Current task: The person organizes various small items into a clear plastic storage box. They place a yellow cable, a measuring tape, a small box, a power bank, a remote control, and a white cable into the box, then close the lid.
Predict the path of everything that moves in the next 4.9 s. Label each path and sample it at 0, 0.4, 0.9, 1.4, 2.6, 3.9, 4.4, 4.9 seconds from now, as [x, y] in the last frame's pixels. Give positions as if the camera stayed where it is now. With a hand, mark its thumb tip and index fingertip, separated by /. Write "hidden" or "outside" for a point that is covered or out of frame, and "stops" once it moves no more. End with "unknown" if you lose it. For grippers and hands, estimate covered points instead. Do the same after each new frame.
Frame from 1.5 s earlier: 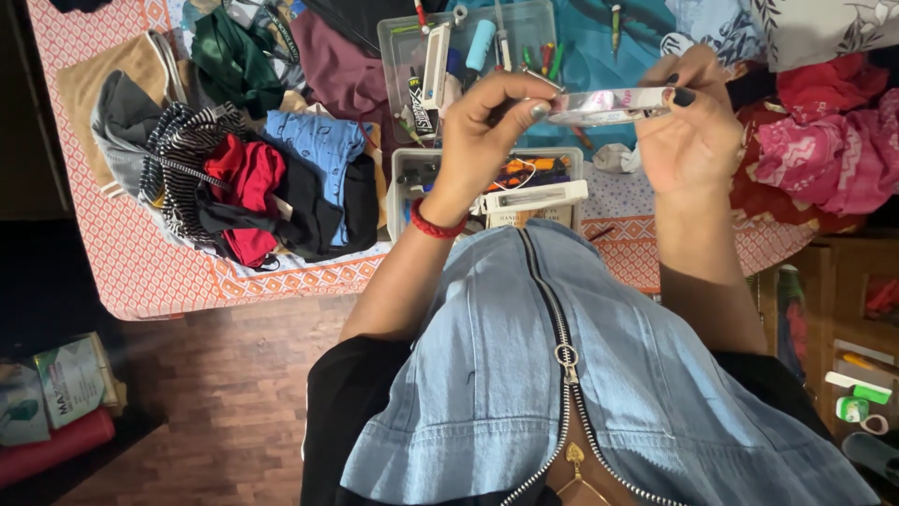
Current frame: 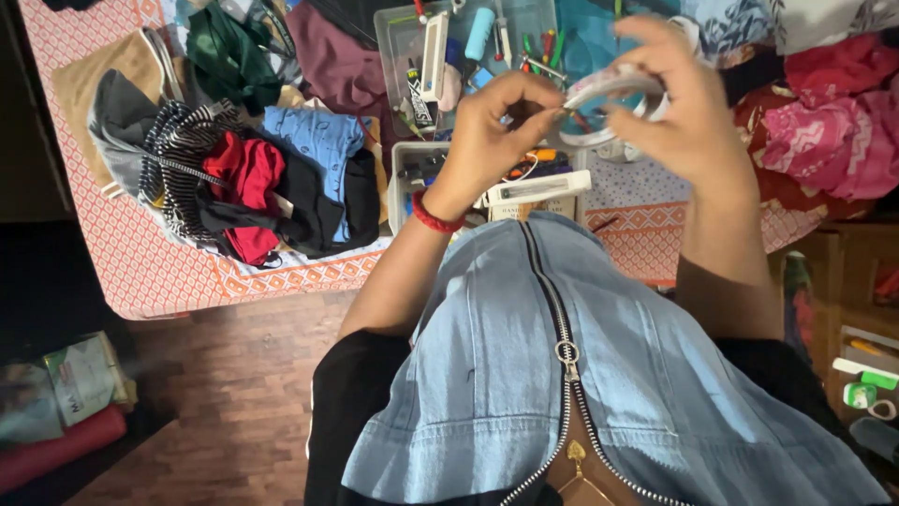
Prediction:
clear tape roll: [612, 107] [616, 89] [611, 87] [613, 90] [602, 150] [572, 166] [572, 167] [599, 147]
left hand: [553, 111]/[551, 98] [543, 113]/[546, 93] [552, 103]/[552, 74] [539, 100]/[539, 78] [523, 110]/[531, 93] [543, 132]/[539, 122] [543, 134]/[537, 132] [544, 133]/[539, 124]
right hand: [614, 99]/[622, 44] [656, 54]/[655, 50] [670, 65]/[673, 35] [626, 72]/[639, 46] [599, 130]/[594, 120] [568, 148]/[576, 135] [565, 151]/[574, 138] [567, 137]/[570, 116]

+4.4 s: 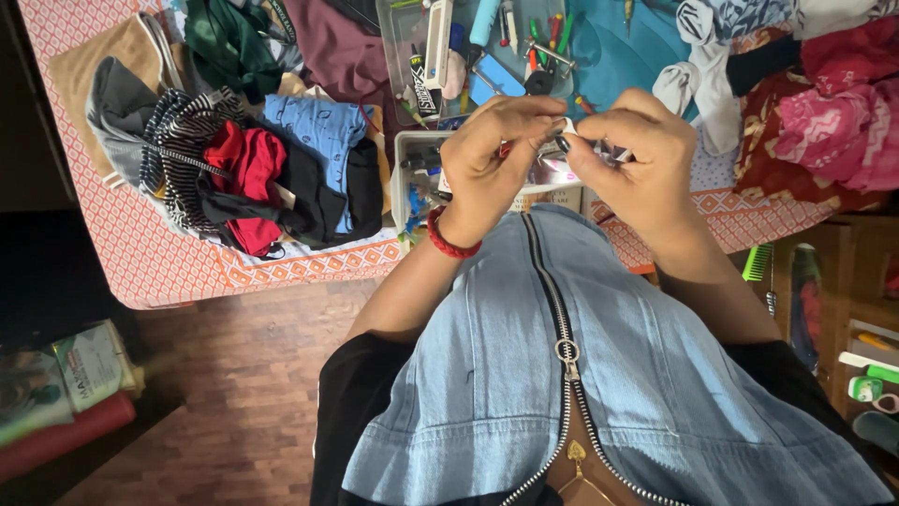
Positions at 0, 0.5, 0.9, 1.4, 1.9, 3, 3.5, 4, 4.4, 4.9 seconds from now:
clear tape roll: [579, 159] [607, 138] [622, 108] [619, 106] [618, 109] [613, 112] [616, 90] [609, 110] [595, 113] [565, 151]
left hand: [549, 125]/[543, 123] [550, 124]/[545, 115] [556, 123]/[553, 105] [553, 124]/[548, 107] [548, 126]/[544, 116] [546, 125]/[541, 116] [539, 128]/[545, 113] [494, 115]/[499, 118] [484, 111]/[488, 109] [443, 78]/[450, 86]
right hand: [572, 142]/[581, 129] [574, 128]/[577, 106] [575, 120]/[574, 100] [570, 122]/[566, 102] [565, 126]/[562, 103] [559, 130]/[557, 104] [572, 118]/[564, 102] [586, 149]/[617, 67] [563, 158]/[595, 96] [590, 131]/[586, 110]

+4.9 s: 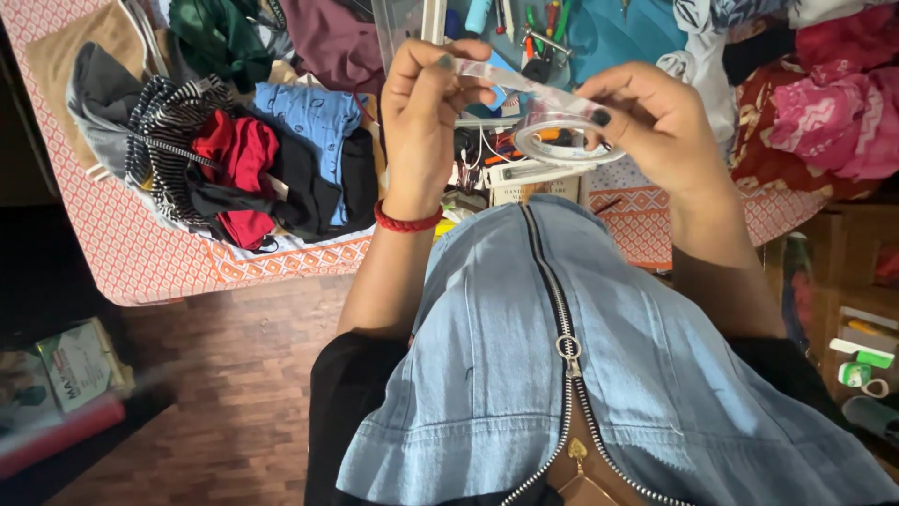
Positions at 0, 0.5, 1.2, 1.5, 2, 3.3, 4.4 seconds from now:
clear tape roll: [569, 138] [578, 135] [559, 143] [499, 150] [462, 205] [510, 149] [510, 149]
slim white box: [434, 20] [434, 20] hidden hidden hidden [494, 12] [513, 178]
thin white cable: [500, 146] [500, 146] [500, 146] [500, 146] [500, 146] [500, 146] [554, 114]
left hand: [444, 60]/[452, 69] [511, 91]/[525, 73] [531, 161]/[542, 110] [472, 165]/[479, 140] [450, 202]/[448, 193] [492, 55]/[470, 43] [478, 222]/[476, 205]
right hand: [593, 119]/[590, 97] [610, 105]/[607, 85] [568, 131]/[565, 119] [533, 164]/[531, 130] [541, 201]/[543, 179] [570, 114]/[567, 97] [560, 135]/[559, 121]

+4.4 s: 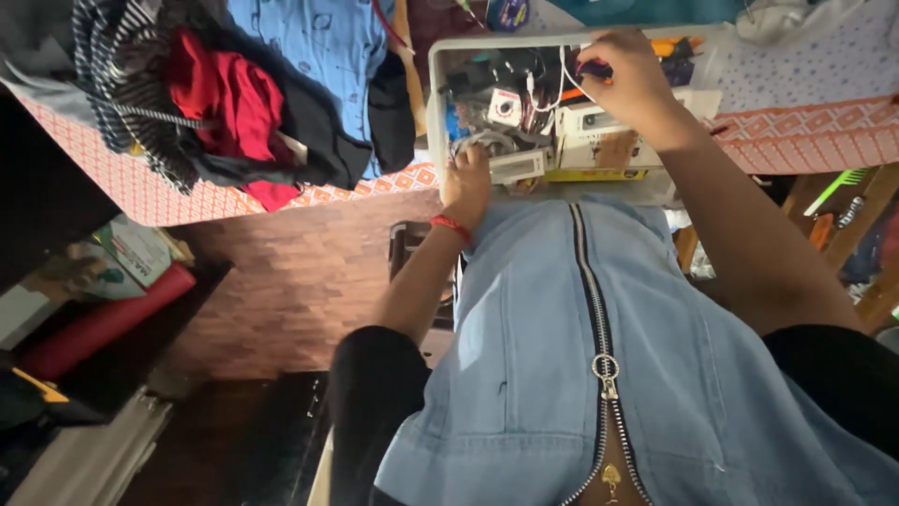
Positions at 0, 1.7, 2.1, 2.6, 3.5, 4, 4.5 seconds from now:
slim white box: [508, 169] [483, 176] stops
black packet with white lettering: hidden hidden [483, 116] [480, 149] stops
dark blue tube-shaped tool: hidden hidden hidden hidden [548, 123] [592, 81] [630, 23]
small round blue tin: [508, 13] hidden hidden [495, 25] [584, 76] [645, 112] [605, 109]
thin white cable: [569, 77] [546, 37] [547, 40] [562, 89] stops
left hand: [480, 166]/[478, 145] [464, 91]/[471, 71] [491, 107]/[493, 86] [471, 3]/[470, 12] [450, 147]/[453, 144] [535, 88]/[540, 76] [460, 75]/[462, 67]
right hand: [583, 77]/[583, 58] [583, 11]/[595, 17] [578, 34]/[574, 16] [505, 52]/[502, 49] [675, 75]/[668, 77] [637, 121]/[650, 95] [617, 119]/[610, 105]

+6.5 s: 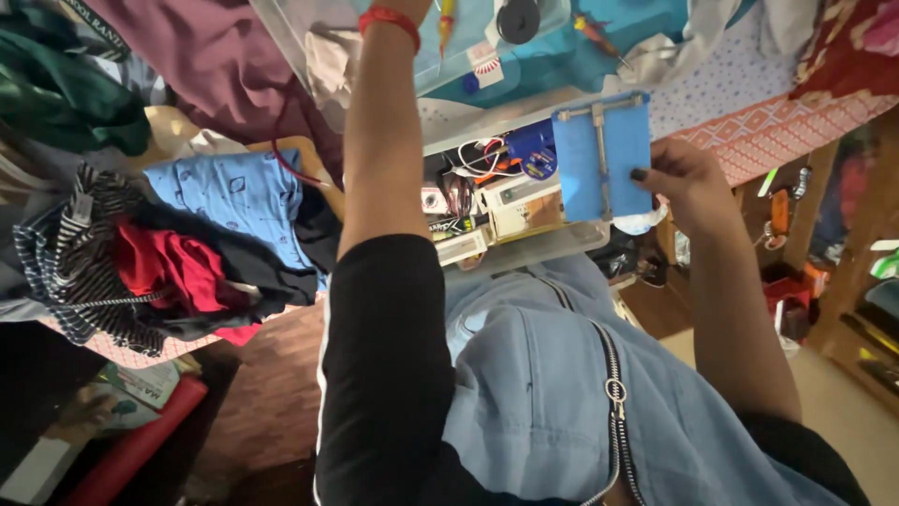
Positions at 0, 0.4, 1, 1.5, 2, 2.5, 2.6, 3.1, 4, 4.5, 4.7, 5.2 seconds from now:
light blue cylinder: hidden [448, 74] [433, 211] [426, 211] [409, 219] [397, 194] [397, 195] [397, 195] hidden hidden hidden hidden
blue plate with metal clamp: [603, 157] [612, 168] [574, 198] [534, 213] [524, 211] [498, 199] [490, 194] [459, 187] [460, 162] stops
small yellow screwdriver: [445, 28] hidden hidden hidden hidden hidden hidden hidden hidden outside outside hidden
right hand: [637, 175]/[636, 163] [643, 186]/[643, 175] [602, 213]/[602, 202] [560, 227]/[562, 219] [549, 222]/[550, 217] [522, 216]/[521, 208] [511, 212]/[509, 203] [500, 232]/[484, 222] [539, 33]/[541, 16] outside outside outside

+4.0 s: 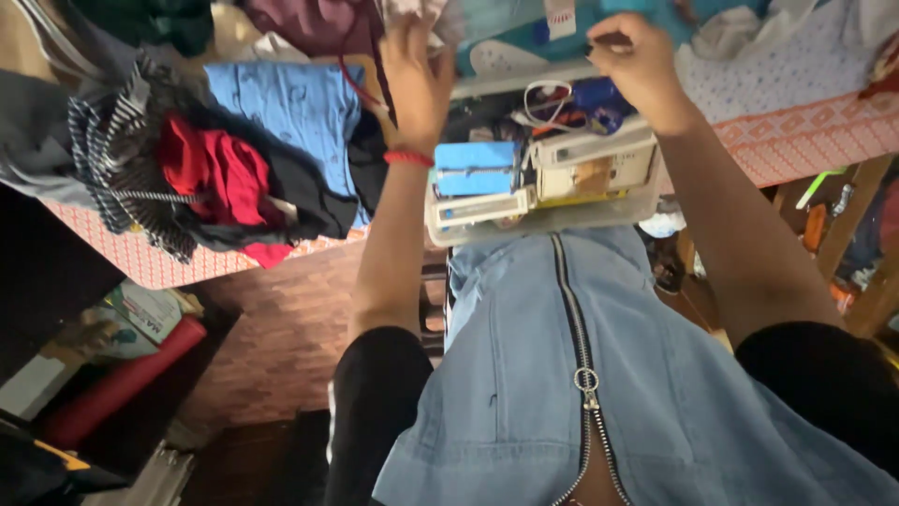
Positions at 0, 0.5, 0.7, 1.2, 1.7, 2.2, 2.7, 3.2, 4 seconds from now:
bunch of screwdrivers and hand tools: hidden outside outside outside outside outside outside [535, 45] [510, 200]
lime green screwdriver with red cap: hidden hidden hidden outside outside outside outside [481, 12] [496, 184]
right hand: [586, 51]/[590, 34] outside outside outside outside outside outside [657, 78]/[664, 65] [539, 206]/[527, 179]

